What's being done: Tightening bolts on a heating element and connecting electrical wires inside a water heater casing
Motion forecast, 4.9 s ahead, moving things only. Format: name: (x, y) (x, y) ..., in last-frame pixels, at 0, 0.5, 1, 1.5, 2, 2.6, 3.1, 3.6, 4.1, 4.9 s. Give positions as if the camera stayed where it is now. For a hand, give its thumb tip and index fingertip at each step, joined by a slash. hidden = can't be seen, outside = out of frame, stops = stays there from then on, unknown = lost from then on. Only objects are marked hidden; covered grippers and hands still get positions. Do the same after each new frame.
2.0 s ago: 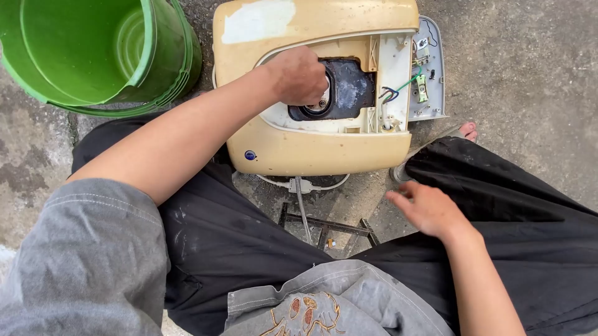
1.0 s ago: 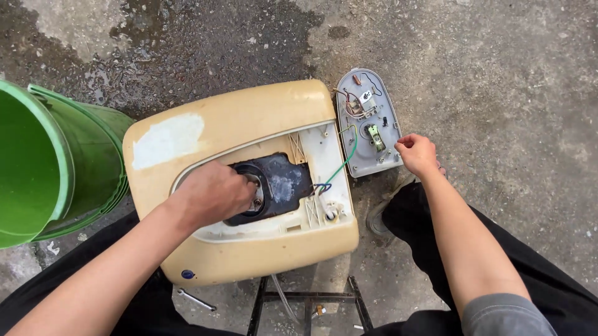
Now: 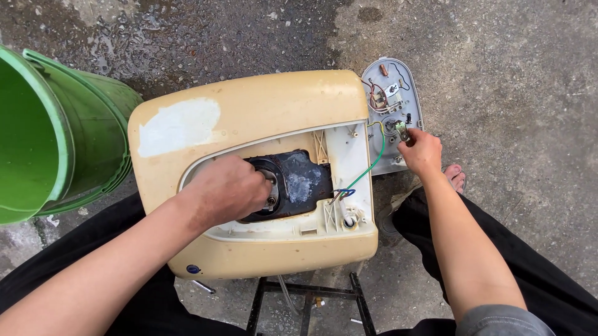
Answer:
green-gold metal clamp bracket: (404, 133) (419, 200) outside (202, 332) (208, 318) (213, 331) (217, 320) outside (187, 331) hidden
heating element with round metal flange: (267, 191) (268, 197) (282, 196) (284, 198) (285, 199) (286, 198) (284, 195) (282, 196) hidden hidden
left hand: (246, 185)/(243, 190) (262, 185)/(250, 187) (286, 179)/(277, 178) (290, 179)/(282, 174) (290, 181)/(285, 174) (289, 180)/(284, 174) (288, 178)/(282, 172) (286, 178)/(280, 174) (301, 187)/(282, 180) (280, 182)/(267, 170)
right hand: (402, 145)/(405, 139) (446, 172)/(435, 146) (326, 256)/(311, 233) (312, 237)/(300, 219) (312, 226)/(306, 209) (320, 230)/(307, 213) (317, 232)/(306, 211) (285, 232)/(289, 218) (280, 220)/(293, 219) (284, 203)/(297, 203)

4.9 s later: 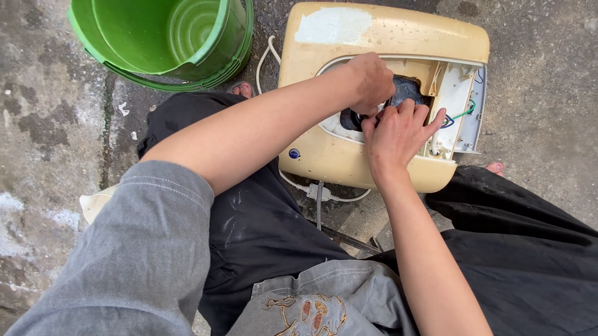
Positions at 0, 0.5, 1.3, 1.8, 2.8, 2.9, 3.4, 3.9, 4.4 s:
green-gold metal clamp bracket: hidden hidden hidden hidden (389, 66) (386, 74) (375, 87) (366, 88) (375, 87)
heating element with round metal flange: hidden hidden (363, 74) (362, 81) (361, 93) (363, 95) (362, 96) hidden hidden
left hand: (371, 105)/(360, 95) (428, 87)/(428, 82) (397, 99)/(399, 96) (389, 105)/(388, 100) (398, 59)/(399, 56) (394, 69)/(390, 71) (383, 81)/(377, 85) (374, 83)/(378, 83) (367, 87)/(367, 82)
right hand: (374, 119)/(384, 122) (384, 90)/(398, 85) (403, 107)/(411, 101) (369, 102)/(375, 95) (363, 109)/(364, 110) (369, 107)/(371, 111) (368, 106)/(377, 109) stops

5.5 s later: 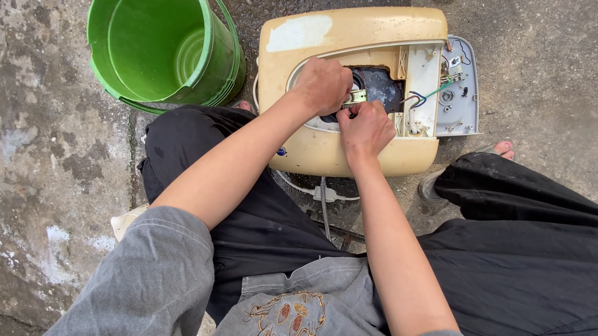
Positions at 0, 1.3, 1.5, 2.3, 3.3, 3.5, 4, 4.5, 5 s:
green-gold metal clamp bracket: (353, 97) (349, 98) (346, 99) (346, 101) (341, 100) (342, 100) (338, 103) (344, 100) (339, 105)
heating element with round metal flange: hidden (350, 91) (346, 90) (346, 93) (341, 92) (343, 91) (339, 94) (344, 92) (339, 97)
left hand: (342, 93)/(338, 93) (330, 108)/(336, 91) (326, 107)/(334, 84) (331, 111)/(329, 117) (327, 110)/(327, 114) (329, 109)/(329, 112) (328, 112)/(328, 115) (332, 109)/(332, 108) (329, 117)/(324, 121)
right hand: (347, 111)/(354, 117) (352, 114)/(357, 115) (348, 114)/(353, 115) (348, 116)/(352, 117) (342, 113)/(346, 117) (345, 113)/(349, 115) (451, 119)/(456, 112) (453, 122)/(457, 123) (514, 97)/(522, 96)

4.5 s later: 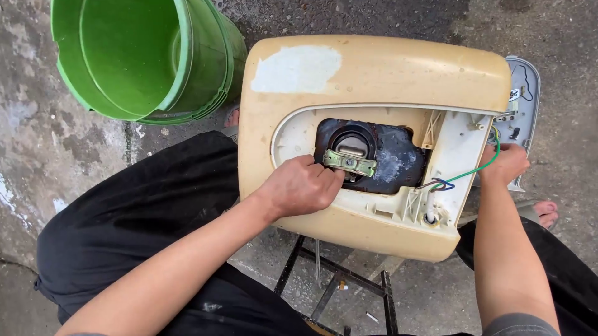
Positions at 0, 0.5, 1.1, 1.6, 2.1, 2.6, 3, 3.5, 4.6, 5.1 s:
small metal bolt: hidden hidden (370, 158) (358, 161) (357, 160) (359, 154) stops
left hand: (333, 173)/(332, 172) (328, 183)/(322, 187) (332, 172)/(328, 186) (335, 176)/(326, 183) (335, 176)/(328, 183) (334, 176)/(326, 183) (333, 168)/(327, 181) (335, 168)/(330, 180) (332, 176)/(327, 186) (329, 172)/(331, 154)
right hand: (494, 149)/(498, 149) (592, 148)/outside (359, 179)/(354, 169) (345, 177)/(340, 173) (347, 173)/(333, 160) (349, 181)/(334, 161) (347, 192)/(346, 185) (360, 182)/(367, 191) (367, 179)/(369, 169) (364, 181)/(371, 178)

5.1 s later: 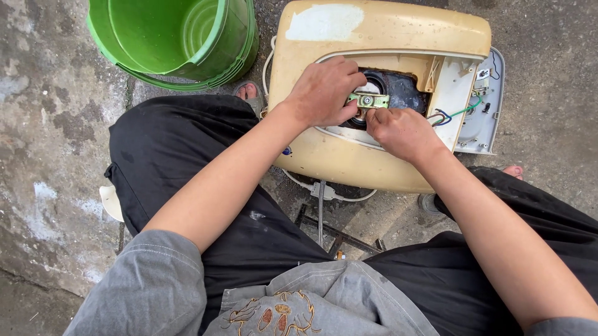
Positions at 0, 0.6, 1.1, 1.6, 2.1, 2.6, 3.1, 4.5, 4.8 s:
left hand: (354, 102)/(357, 84) (348, 112)/(349, 114) (354, 112)/(350, 120) (352, 110)/(349, 121) (356, 114)/(352, 122) stops
right hand: (375, 120)/(380, 118) (372, 120)/(379, 115) (369, 119)/(376, 113) (374, 120)/(379, 115) (384, 102)/(370, 99) (378, 104)/(371, 102) (378, 102)/(379, 96) (384, 108)/(375, 98) (389, 108)/(376, 96)

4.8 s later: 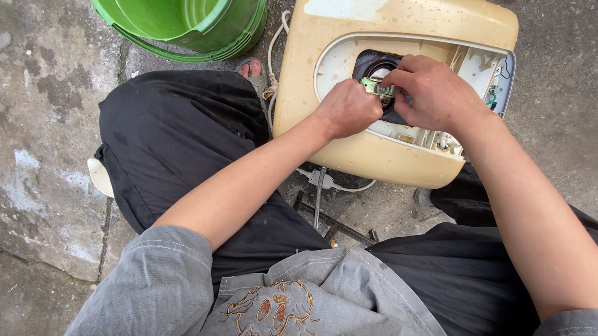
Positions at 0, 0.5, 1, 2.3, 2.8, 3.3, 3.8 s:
green-gold metal clamp bracket: (378, 88) (381, 87) (379, 86) (377, 85) (370, 81) (366, 77) (363, 78)
right hand: (403, 96)/(389, 83) (407, 102)/(395, 86) (394, 99)/(392, 94) (391, 95)/(380, 82) (391, 84)/(383, 79) (381, 82)/(388, 77) (381, 84)/(381, 80)

